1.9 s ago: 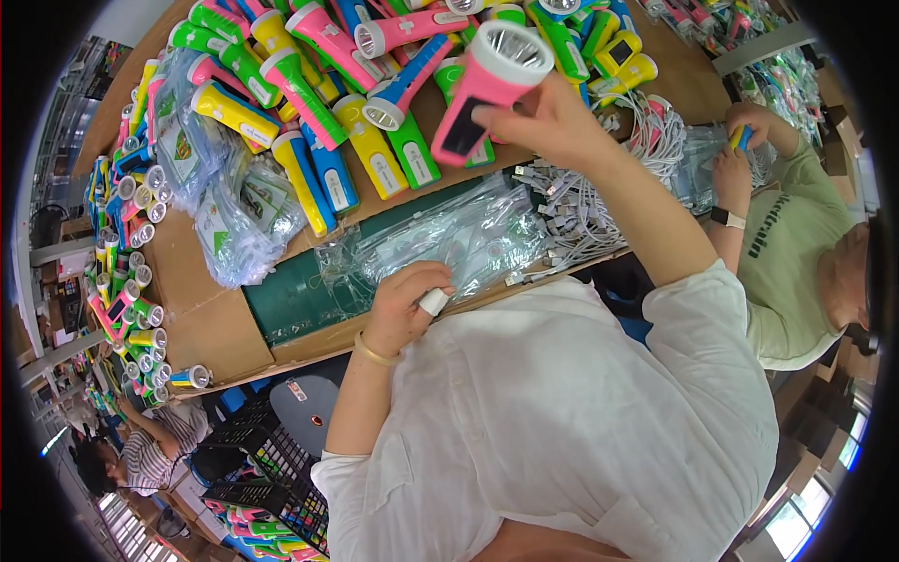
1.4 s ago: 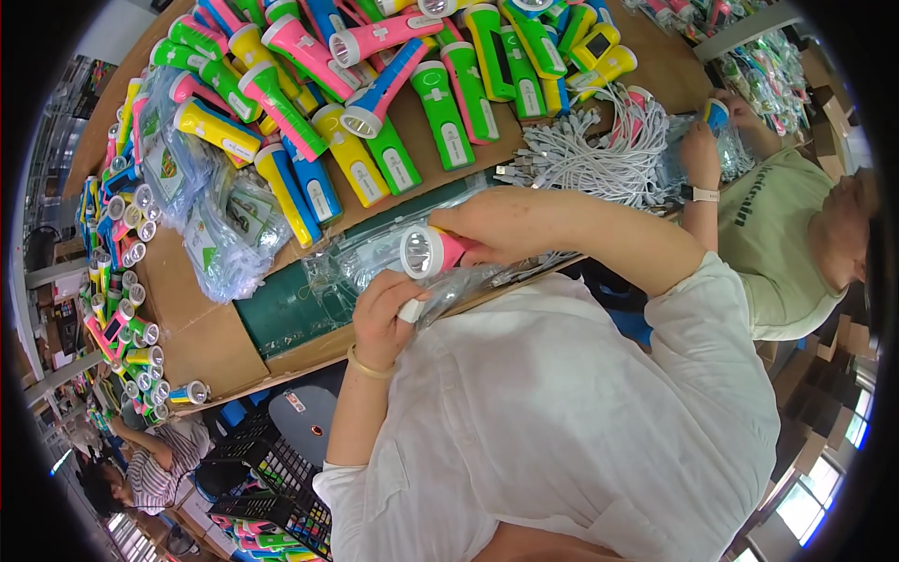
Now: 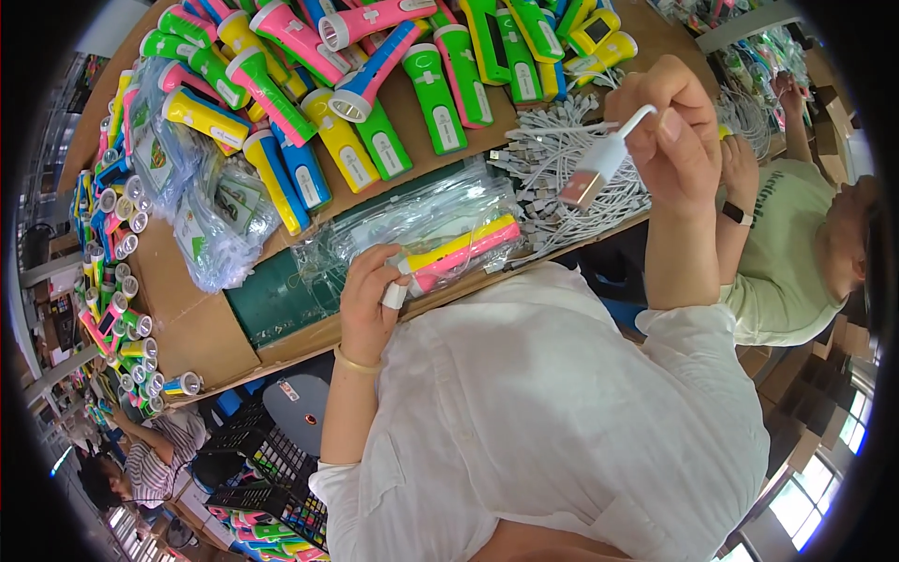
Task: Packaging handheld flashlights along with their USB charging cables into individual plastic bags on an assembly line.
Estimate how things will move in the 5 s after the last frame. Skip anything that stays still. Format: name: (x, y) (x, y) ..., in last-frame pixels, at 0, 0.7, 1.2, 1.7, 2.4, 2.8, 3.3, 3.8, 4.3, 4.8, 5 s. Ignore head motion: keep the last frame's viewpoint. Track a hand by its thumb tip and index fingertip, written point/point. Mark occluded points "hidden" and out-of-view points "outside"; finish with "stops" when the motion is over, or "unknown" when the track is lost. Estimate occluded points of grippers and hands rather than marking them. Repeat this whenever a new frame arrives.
pink and yellow flashlight: (461, 253) (454, 255) (448, 257) (429, 274) (433, 266) (450, 258) (466, 244) (487, 240) (485, 249) stops
clear plastic bag: (464, 257) (458, 261) (453, 260) (431, 278) (421, 267) (445, 256) (467, 242) (487, 239) (484, 245) stops
white USB cable: (632, 124) (458, 215) (463, 227) hidden hidden (458, 250) (471, 241) hidden hidden hidden hidden
left hand: (406, 279)/(395, 271) (409, 279)/(400, 273) (393, 278)/(380, 262) (395, 289)/(394, 272) (371, 290)/(368, 280) (371, 284)/(370, 280) (421, 262)/(415, 237) (465, 242)/(472, 230) (462, 246)/(465, 232) (462, 246)/(466, 232) (455, 250)/(460, 236)
right hand: (654, 118)/(644, 119) (488, 210)/(496, 208) (483, 221)/(504, 219) (431, 266)/(428, 252) (434, 251)/(438, 237) (494, 227)/(494, 213) (502, 206)/(500, 197) (499, 225)/(498, 217) (497, 241)/(495, 232) (484, 243)/(488, 224) (483, 242)/(483, 223)

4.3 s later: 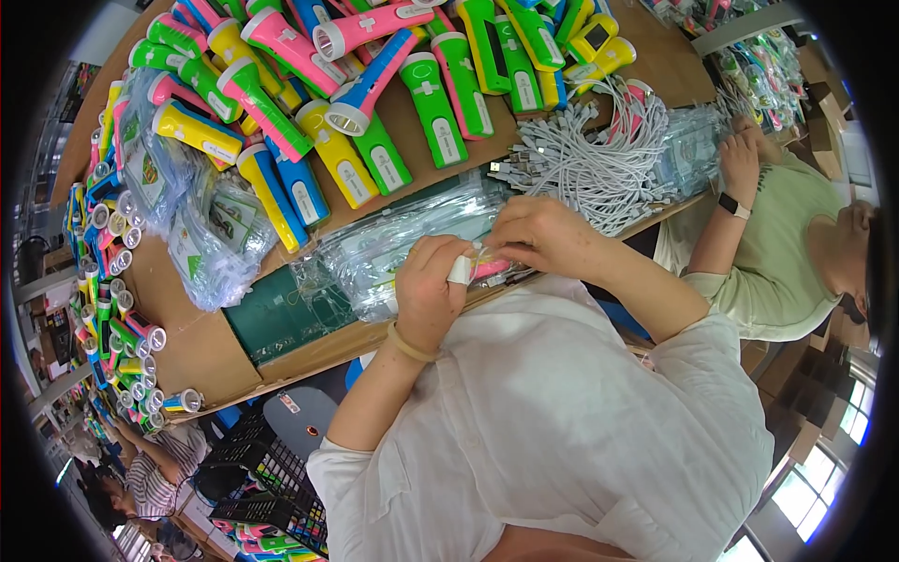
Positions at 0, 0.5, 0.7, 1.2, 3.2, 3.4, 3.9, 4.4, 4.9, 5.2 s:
pink and yellow flashlight: (487, 264) (487, 263) (483, 266) (545, 127) hidden hidden hidden hidden hidden hidden
pink and blue flashlight: (372, 80) (372, 80) (372, 80) (372, 80) (372, 80) (372, 80) (372, 80) (372, 80) (372, 80) (324, 117)
clear plastic bag: (486, 260) (485, 257) (480, 262) (539, 102) hidden hidden hidden hidden hidden hidden
clear plastic bag: hidden hidden hidden hidden (435, 263) (437, 263) (422, 286) (435, 285) (473, 275) (442, 289)
left hand: (463, 261)/(467, 248) (464, 261)/(467, 247) (457, 265)/(462, 251) (389, 255)/(386, 239) (405, 262)/(414, 240) (405, 267)/(414, 247) (387, 284)/(384, 270) (395, 294)/(399, 282) (437, 312)/(455, 296) (409, 308)/(411, 298)
right hand: (498, 255)/(496, 246) (486, 257)/(489, 238) (485, 256)/(484, 237) (620, 45)/(610, 41) (434, 241)/(431, 234) (437, 242)/(438, 237) (428, 266)/(403, 266) (435, 265)/(428, 258) (387, 84)/(355, 60) (335, 140)/(325, 94)

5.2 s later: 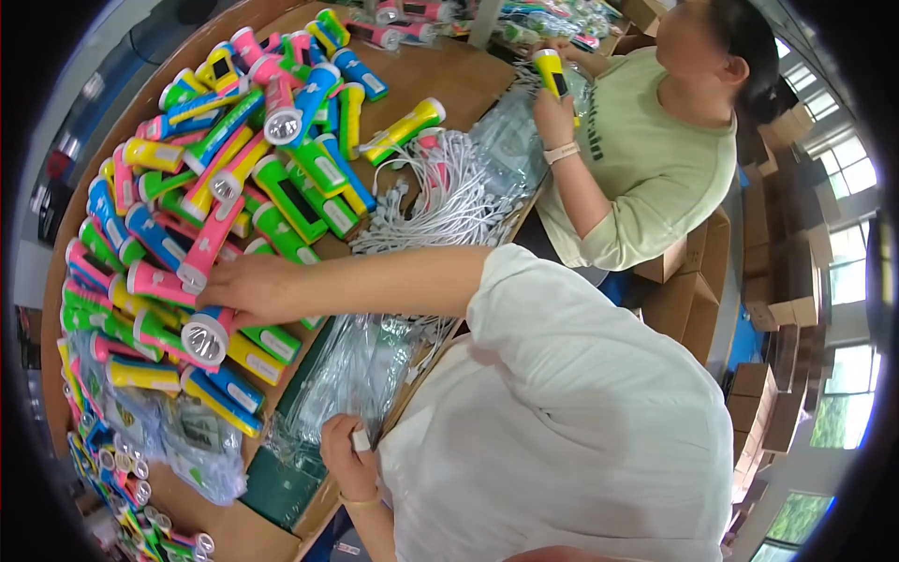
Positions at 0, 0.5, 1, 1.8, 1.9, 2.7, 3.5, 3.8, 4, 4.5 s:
pink and blue flashlight: (212, 326) (330, 373) (367, 413) (367, 381) (365, 382) (358, 392) (368, 386) (333, 276) hidden hidden
clear plastic bag: (377, 400) (363, 402) (378, 418) (380, 377) (378, 378) (370, 389) (368, 384) (324, 261) hidden hidden
white USB cable: hidden hidden hidden (381, 128) (358, 165) (357, 366) (368, 373) (324, 247) hidden hidden
left hand: (360, 427)/(356, 420) (341, 413)/(338, 409) (367, 412)/(355, 411) (343, 409)/(332, 408) (345, 408)/(333, 409) (332, 423)/(316, 415) (326, 436)/(329, 431) (329, 409)/(324, 400) (342, 375)/(332, 361) (348, 372)/(344, 364)
right hand: (233, 333)/(207, 304) (338, 394)/(308, 357) (378, 397)/(363, 390) (410, 119)/(409, 125) (393, 139)/(391, 150) (368, 357)/(374, 347) (380, 336)/(375, 326) (349, 208)/(353, 210) outside (358, 351)/(345, 342)

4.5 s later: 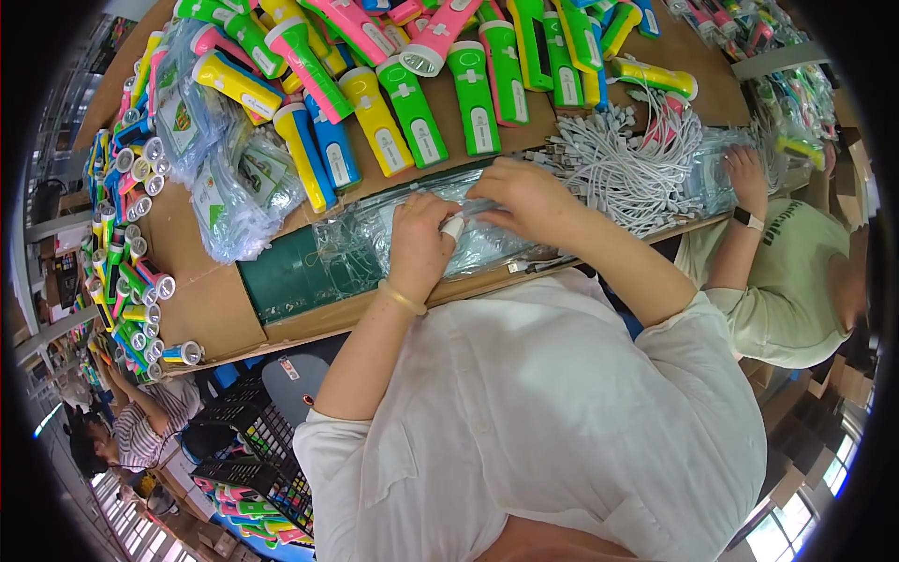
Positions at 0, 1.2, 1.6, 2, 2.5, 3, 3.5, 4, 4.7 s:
green and blue flashlight: (473, 97) (473, 97) (459, 97) (470, 116) (484, 181) (472, 258) (488, 239) stops
clear plastic bag: (475, 229) (471, 239) (502, 253) (489, 253) (488, 260) (480, 272) (489, 244) stops
white USB cable: hidden hidden hidden hidden hidden hidden (637, 151) (580, 163) (540, 205)
left hand: (450, 224)/(454, 213) (413, 270)/(418, 260) (468, 289)/(484, 280) (446, 284)/(458, 273) (448, 279)/(459, 271) (460, 284)/(454, 273) (430, 255)/(428, 247) (435, 257)/(425, 246) (438, 261)/(428, 255)
right hand: (482, 212)/(476, 195) (518, 207)/(508, 196) (438, 121)/(459, 64) (474, 123)/(469, 72) (474, 216)/(471, 159) (495, 253)/(479, 237) (629, 159)/(631, 152) (622, 165)/(620, 178) (581, 196)/(590, 197)

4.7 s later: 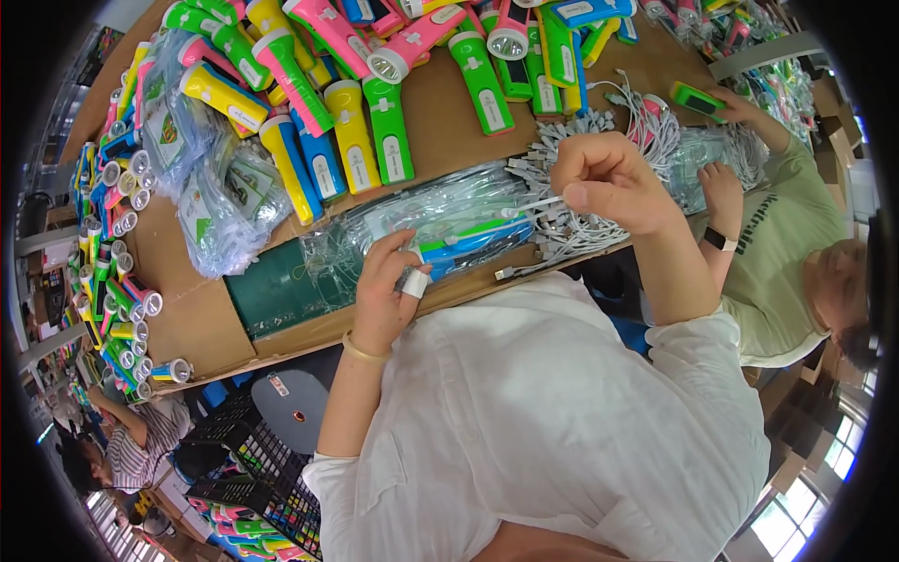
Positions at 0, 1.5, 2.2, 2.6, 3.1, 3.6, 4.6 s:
green and pink flashlight: (480, 81) (480, 81) (480, 81) (480, 81) (480, 81) (480, 81) (474, 185)
clear plastic bag: hidden hidden hidden (463, 243) (443, 269) (466, 250) (485, 262)
white USB cable: (527, 208) (467, 245) hidden hidden hidden hidden hidden
left hand: (425, 269)/(416, 263) (384, 285)/(386, 280) (442, 220)/(448, 207) (435, 238)/(438, 224) (408, 258)/(404, 245) (415, 275)/(422, 265) (451, 264)/(457, 255)
right hand: (567, 197)/(575, 198) (510, 224)/(513, 215) (707, 13)/outside (462, 227)/(459, 218) (444, 250)/(420, 243) (493, 224)/(486, 212) (478, 220)/(467, 171)

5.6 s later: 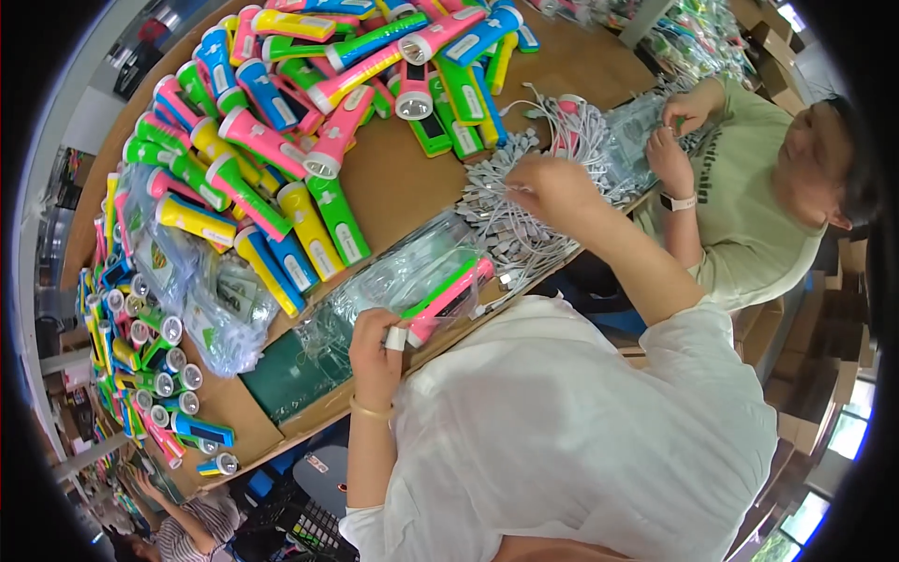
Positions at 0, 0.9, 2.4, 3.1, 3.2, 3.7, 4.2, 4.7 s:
green and pink flashlight: (447, 298) (447, 297) (445, 303) (431, 335) (429, 336) (449, 296) hidden hidden
clear plastic bag: (449, 301) (451, 301) (450, 307) (430, 336) (430, 337) (448, 287) hidden hidden
white USB cable: (511, 187) (451, 262) (450, 275) (451, 279) (451, 280) (451, 282) hidden hidden
left hand: (401, 328)/(396, 320) (409, 334)/(401, 326) (396, 340)/(388, 330) (404, 343)/(398, 334) (404, 345)/(398, 336) (379, 319)/(380, 312) (396, 301)/(388, 289) (393, 301)/(388, 290)
right hand: (511, 201)/(510, 187) (472, 256)/(491, 249) (479, 266)/(498, 257) (415, 340)/(407, 324) (419, 335)/(412, 320) (476, 245)/(477, 235) (496, 9)/(485, 5) (419, 283)/(411, 276)

